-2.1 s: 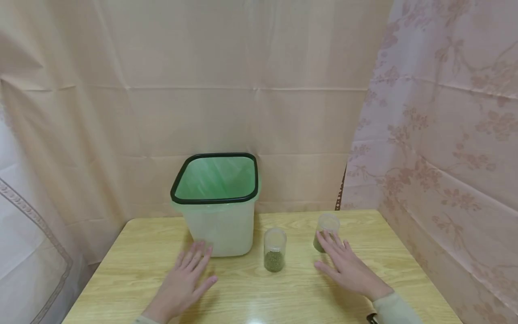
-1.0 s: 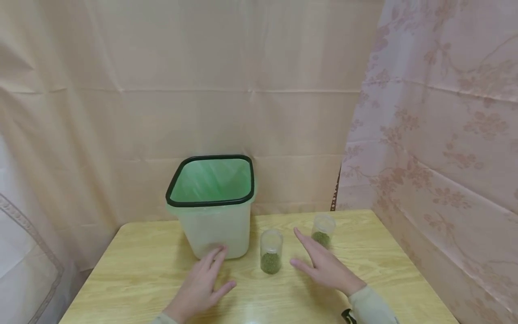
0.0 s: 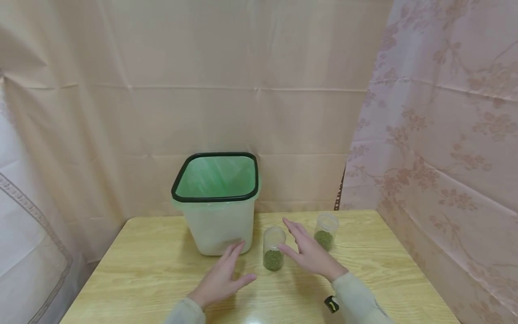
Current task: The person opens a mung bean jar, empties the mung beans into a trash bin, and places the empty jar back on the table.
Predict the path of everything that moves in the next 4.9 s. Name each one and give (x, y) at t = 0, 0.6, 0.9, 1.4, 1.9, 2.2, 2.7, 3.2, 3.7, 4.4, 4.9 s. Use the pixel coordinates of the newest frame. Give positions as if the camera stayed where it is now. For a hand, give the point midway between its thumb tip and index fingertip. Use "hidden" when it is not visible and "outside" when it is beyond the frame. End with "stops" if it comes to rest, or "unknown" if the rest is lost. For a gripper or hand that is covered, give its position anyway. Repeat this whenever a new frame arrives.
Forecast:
left hand: (250, 258) (257, 254) (259, 252) (264, 249) (271, 250) (277, 251) (278, 251) (278, 250) (275, 249) (272, 249) (270, 252)
right hand: (282, 231) (279, 228) (277, 228) (273, 229) (269, 235) (269, 236) (270, 236) (272, 232) stops

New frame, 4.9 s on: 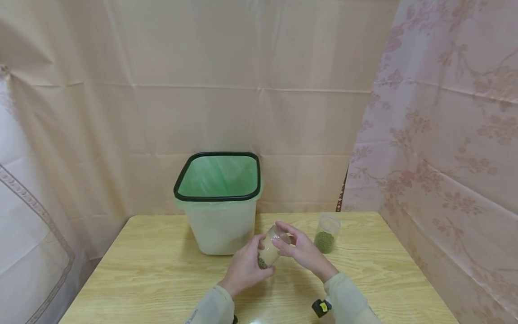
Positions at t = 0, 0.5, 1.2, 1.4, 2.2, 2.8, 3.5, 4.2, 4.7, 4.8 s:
clear jar of mung beans: (271, 249) (272, 250) (273, 251) (273, 252) (271, 257) stops
clear plastic jar lid: (280, 236) (281, 238) (282, 239) (283, 240) (282, 246) stops
left hand: (271, 252) (272, 253) (272, 255) (271, 256) (268, 258) (268, 264) stops
right hand: (276, 231) (278, 230) (282, 227) (283, 228) (278, 240) stops

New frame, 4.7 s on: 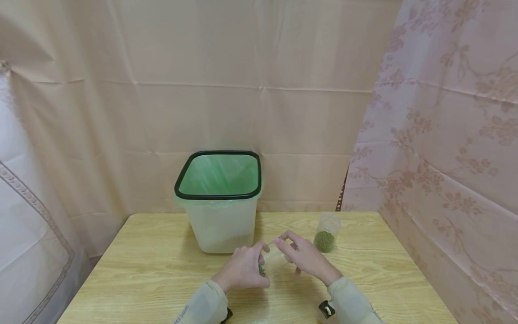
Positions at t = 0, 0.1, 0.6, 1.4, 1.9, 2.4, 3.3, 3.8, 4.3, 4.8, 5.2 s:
left hand: (270, 266) (270, 267) (269, 267) (271, 269) (268, 265) (269, 264) (266, 263) (263, 258) (262, 259) stops
right hand: (277, 243) (277, 243) (276, 242) (276, 241) (277, 240) (281, 232) (274, 244) (274, 242) (274, 243) (274, 245) (273, 247)

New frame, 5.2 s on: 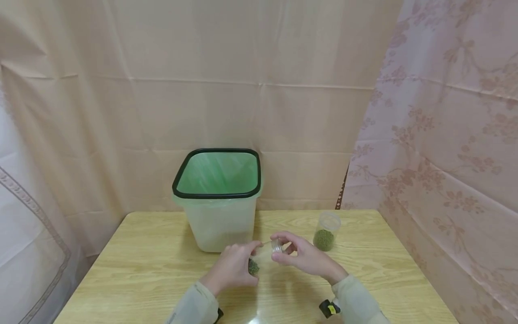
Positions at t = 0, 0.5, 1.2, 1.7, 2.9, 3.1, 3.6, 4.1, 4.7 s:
right hand: (273, 247) (272, 244) (271, 247) (271, 250) (272, 255) (271, 253) (278, 237) (274, 245) (271, 254)

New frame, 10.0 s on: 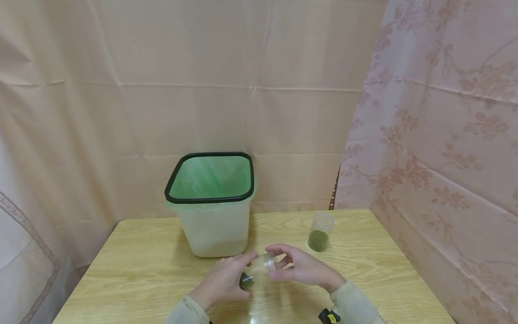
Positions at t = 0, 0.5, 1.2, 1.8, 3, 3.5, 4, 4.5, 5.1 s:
clear plastic jar lid: (271, 263) (275, 264) (274, 264) (274, 265) (273, 264) (275, 264) (279, 264) (285, 265) (292, 267)
right hand: (269, 260) (271, 262) (273, 262) (272, 264) (270, 263) (272, 263) (276, 263) (282, 265) (290, 264)

